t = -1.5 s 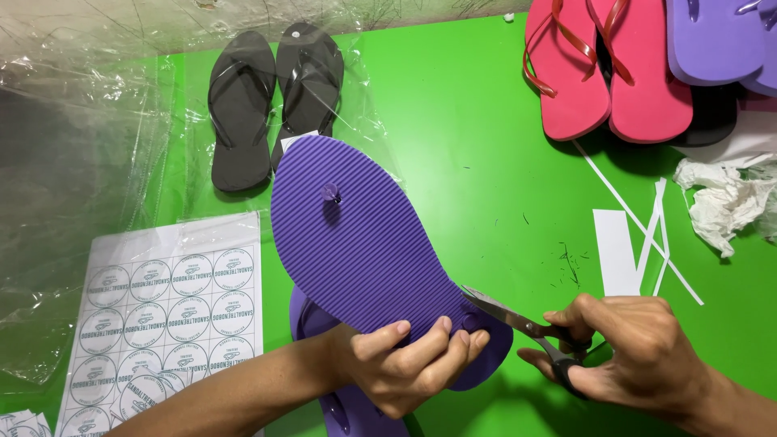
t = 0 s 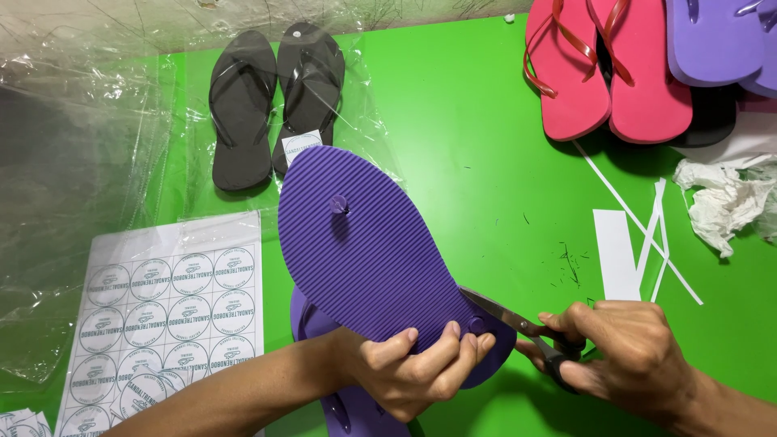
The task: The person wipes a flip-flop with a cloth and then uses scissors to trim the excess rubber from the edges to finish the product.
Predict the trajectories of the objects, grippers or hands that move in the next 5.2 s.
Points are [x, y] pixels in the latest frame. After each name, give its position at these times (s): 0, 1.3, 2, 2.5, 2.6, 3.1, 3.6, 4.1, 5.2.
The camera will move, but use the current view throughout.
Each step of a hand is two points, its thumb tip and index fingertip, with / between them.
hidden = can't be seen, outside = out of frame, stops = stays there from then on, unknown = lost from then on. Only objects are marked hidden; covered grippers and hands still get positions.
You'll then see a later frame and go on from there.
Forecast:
purple flip-flop: [381, 267] [386, 270] [442, 336] [391, 248] [389, 245] [413, 247] [436, 249] [452, 248] [460, 270]
black-handled scissors: [529, 330] [530, 329] [566, 300] [553, 294] [551, 293] [557, 284] [543, 274] [541, 262] [537, 282]
left hand: [490, 337]/[487, 335] [485, 347]/[490, 339] [451, 352]/[437, 360] [350, 270]/[359, 244] [349, 273]/[350, 244] [355, 227]/[372, 231] [390, 254]/[389, 195] [449, 347]/[430, 221] [402, 256]/[395, 187]
right hand: [528, 349]/[568, 341] [542, 340]/[567, 338] [548, 313]/[578, 292] [534, 320]/[569, 287] [534, 320]/[568, 287] [540, 323]/[562, 283] [528, 320]/[534, 292] [537, 306]/[528, 295] [540, 328]/[513, 310]

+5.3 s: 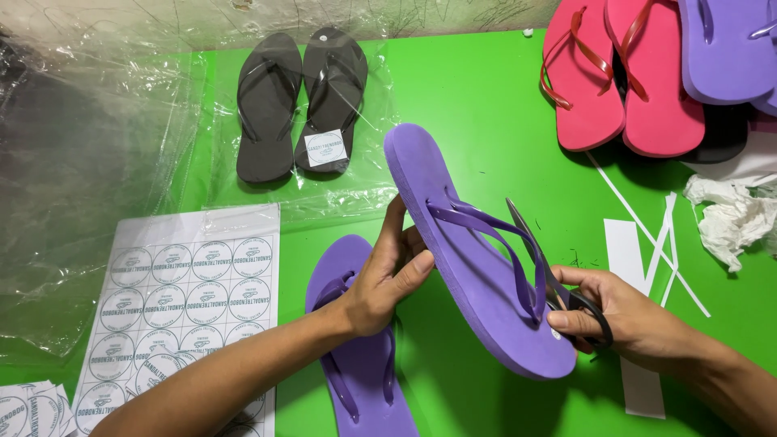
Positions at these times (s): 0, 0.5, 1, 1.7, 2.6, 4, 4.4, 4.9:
purple flip-flop: [476, 260] [487, 298] [482, 289] [436, 232] [415, 231] [400, 219] [420, 222] [376, 216]
black-handled scissors: [548, 276] [600, 236] [691, 220] [607, 297] [551, 303] [534, 315] [531, 300] [565, 302]
left hand: [431, 256]/[428, 186] [457, 291]/[494, 259] [380, 188]/[467, 203] [421, 252]/[446, 232] [435, 257]/[429, 224] [423, 245]/[416, 199] [441, 267]/[456, 234] [450, 265]/[439, 241]
right hand: [547, 322]/[526, 305] [596, 268]/[575, 254] [620, 257]/[647, 229] [543, 319]/[569, 284] [542, 354]/[552, 301] [534, 376]/[564, 328] [518, 338]/[535, 289] [538, 347]/[554, 297]

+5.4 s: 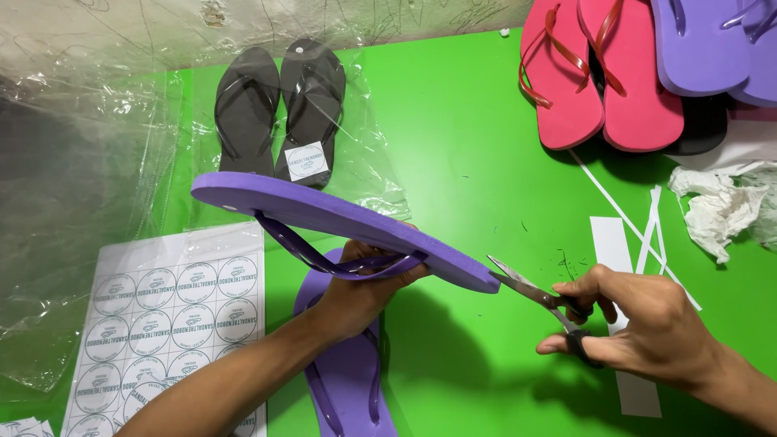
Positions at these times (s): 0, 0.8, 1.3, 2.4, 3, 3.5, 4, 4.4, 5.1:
purple flip-flop: [346, 223] [338, 242] [341, 244] [344, 251] [344, 249] [345, 249] [345, 246] [346, 255] [346, 254]
left hand: [429, 268]/[428, 261] [422, 271]/[418, 254] [423, 272]/[421, 256] [427, 284]/[425, 263] [427, 278]/[422, 261] [427, 279]/[425, 264] [427, 279]/[425, 262] [431, 291]/[430, 267] [428, 291]/[427, 267]
right hand: [548, 358]/[566, 297] [538, 340]/[565, 303] [547, 339]/[570, 303] [542, 337]/[573, 305] [543, 356]/[576, 307] [545, 339]/[576, 309] [547, 361]/[577, 303] [543, 343]/[571, 307] [540, 361]/[576, 308]

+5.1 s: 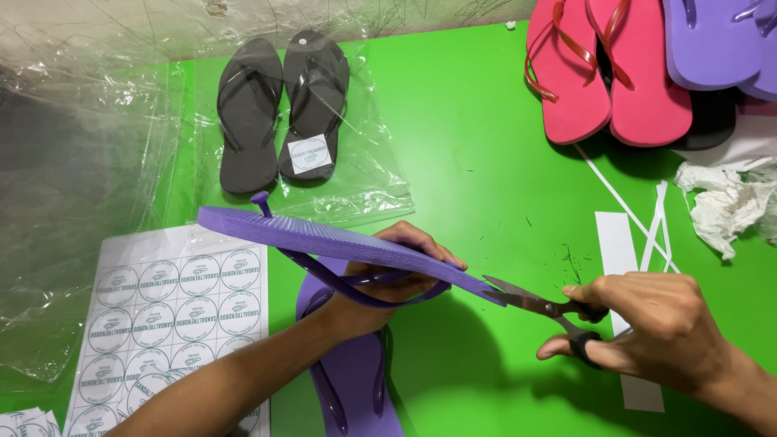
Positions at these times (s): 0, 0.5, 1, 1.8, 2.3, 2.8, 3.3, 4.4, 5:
purple flip-flop: [350, 246] [350, 257] [350, 248] [349, 254] [350, 256] [353, 257] [354, 259] [356, 266] [359, 267]
left hand: [432, 284]/[432, 260] [438, 288]/[436, 263] [433, 285]/[432, 261] [430, 287]/[435, 265] [424, 288]/[434, 262] [442, 289]/[439, 265] [445, 290]/[442, 267] [448, 292]/[449, 270] [450, 291]/[451, 271]
right hand: [543, 356]/[579, 302] [544, 349]/[574, 301] [544, 347]/[571, 297] [540, 353]/[578, 303] [542, 346]/[578, 295] [540, 350]/[573, 303] [535, 339]/[571, 307] [534, 345]/[567, 308] [531, 346]/[567, 307]

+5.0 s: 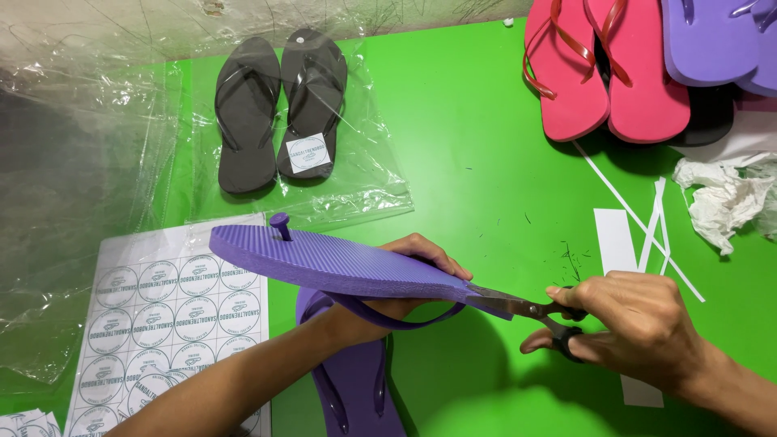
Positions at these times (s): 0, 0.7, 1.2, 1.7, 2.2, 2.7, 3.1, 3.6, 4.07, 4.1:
purple flip-flop: [357, 267] [357, 266] [357, 270] [356, 274] [357, 273] [362, 279] [363, 281] stops
black-handled scissors: [534, 311] [534, 310] [532, 313] [529, 314] [532, 315] [525, 317] [522, 314] stops
left hand: [449, 290]/[449, 271] [449, 290]/[449, 273] [438, 289]/[447, 271] [439, 291]/[452, 275] [433, 294]/[451, 275] [444, 294]/[455, 280] [439, 295]/[454, 282] [447, 296]/[456, 284] stops
right hand: [529, 345]/[565, 305] [532, 329]/[558, 304] [526, 354]/[557, 302] [525, 338]/[552, 302] [523, 351]/[556, 303] [518, 348]/[549, 308] [514, 341]/[547, 306] [510, 355]/[543, 299] [509, 340]/[540, 301] [510, 337]/[540, 301]

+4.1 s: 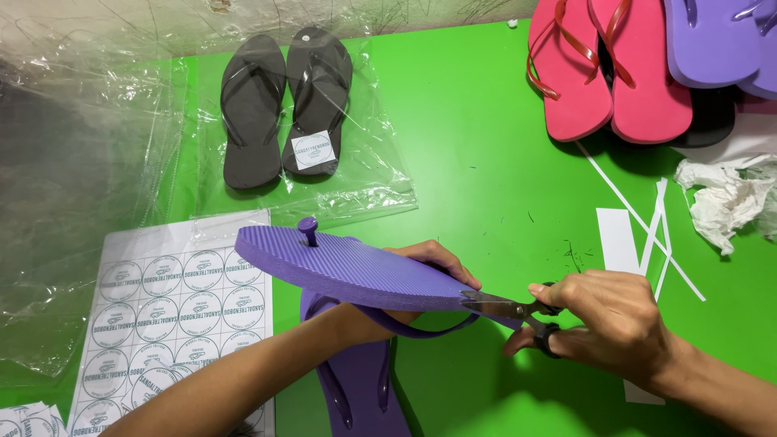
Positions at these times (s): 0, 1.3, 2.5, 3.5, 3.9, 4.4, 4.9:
left hand: [455, 286]/[463, 282] [456, 305]/[463, 283] [456, 313]/[464, 287] [457, 307]/[463, 286] [461, 315]/[465, 289] [460, 308]/[466, 287] [462, 305]/[466, 286]
right hand: [513, 332]/[543, 297] [513, 359]/[546, 301] [510, 360]/[546, 304] [512, 350]/[549, 306] [515, 352]/[555, 301] [513, 366]/[548, 310] [512, 362]/[549, 307]

